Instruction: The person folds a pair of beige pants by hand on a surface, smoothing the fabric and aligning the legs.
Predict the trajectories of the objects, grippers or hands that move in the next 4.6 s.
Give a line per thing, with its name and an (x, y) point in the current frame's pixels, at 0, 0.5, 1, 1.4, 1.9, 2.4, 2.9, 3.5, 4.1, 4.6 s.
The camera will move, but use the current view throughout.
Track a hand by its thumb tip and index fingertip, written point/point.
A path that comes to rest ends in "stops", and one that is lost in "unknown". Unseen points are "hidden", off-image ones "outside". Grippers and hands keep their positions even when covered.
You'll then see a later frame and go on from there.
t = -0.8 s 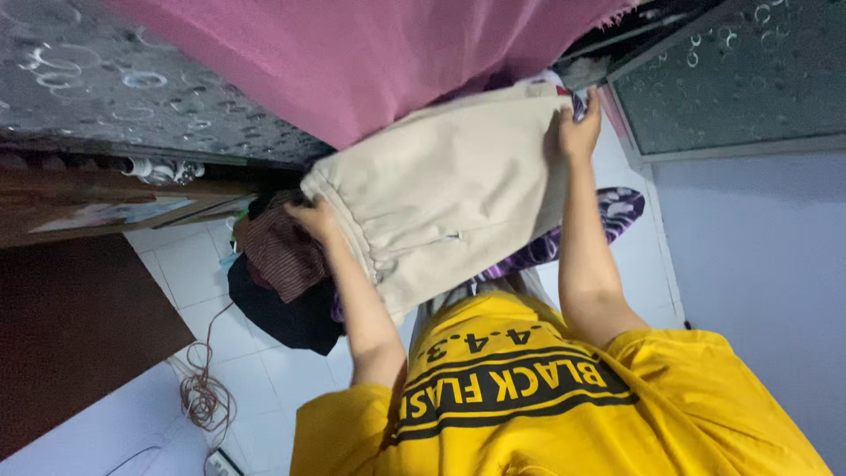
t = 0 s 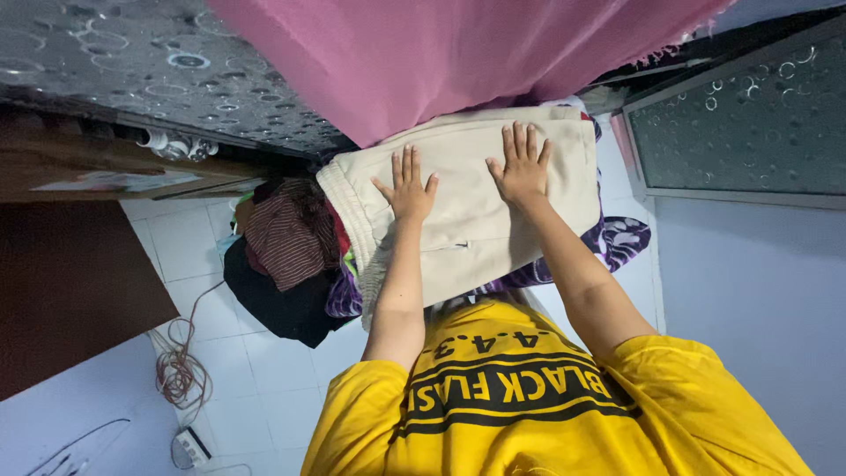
beige pants: (460, 205) (460, 205) (460, 205) (460, 205) (460, 205) (460, 205) (487, 200) (489, 192) (485, 211) (492, 297)
left hand: (436, 178)/(415, 150) (405, 201)/(385, 176) (414, 235)/(408, 209) (412, 230)/(400, 205) (446, 221)/(421, 200) (452, 178)/(439, 159) (442, 135)/(433, 119) (430, 116)/(429, 111) (428, 156)/(424, 144) (358, 237)/(354, 227)
right hand: (490, 161)/(509, 127) (438, 202)/(449, 168) (412, 241)/(405, 212) (461, 221)/(470, 188) (509, 201)/(524, 167) (549, 146)/(565, 117) (545, 112)/(544, 109) (556, 93)/(558, 101) (530, 146)/(530, 121) (584, 259)/(558, 244)

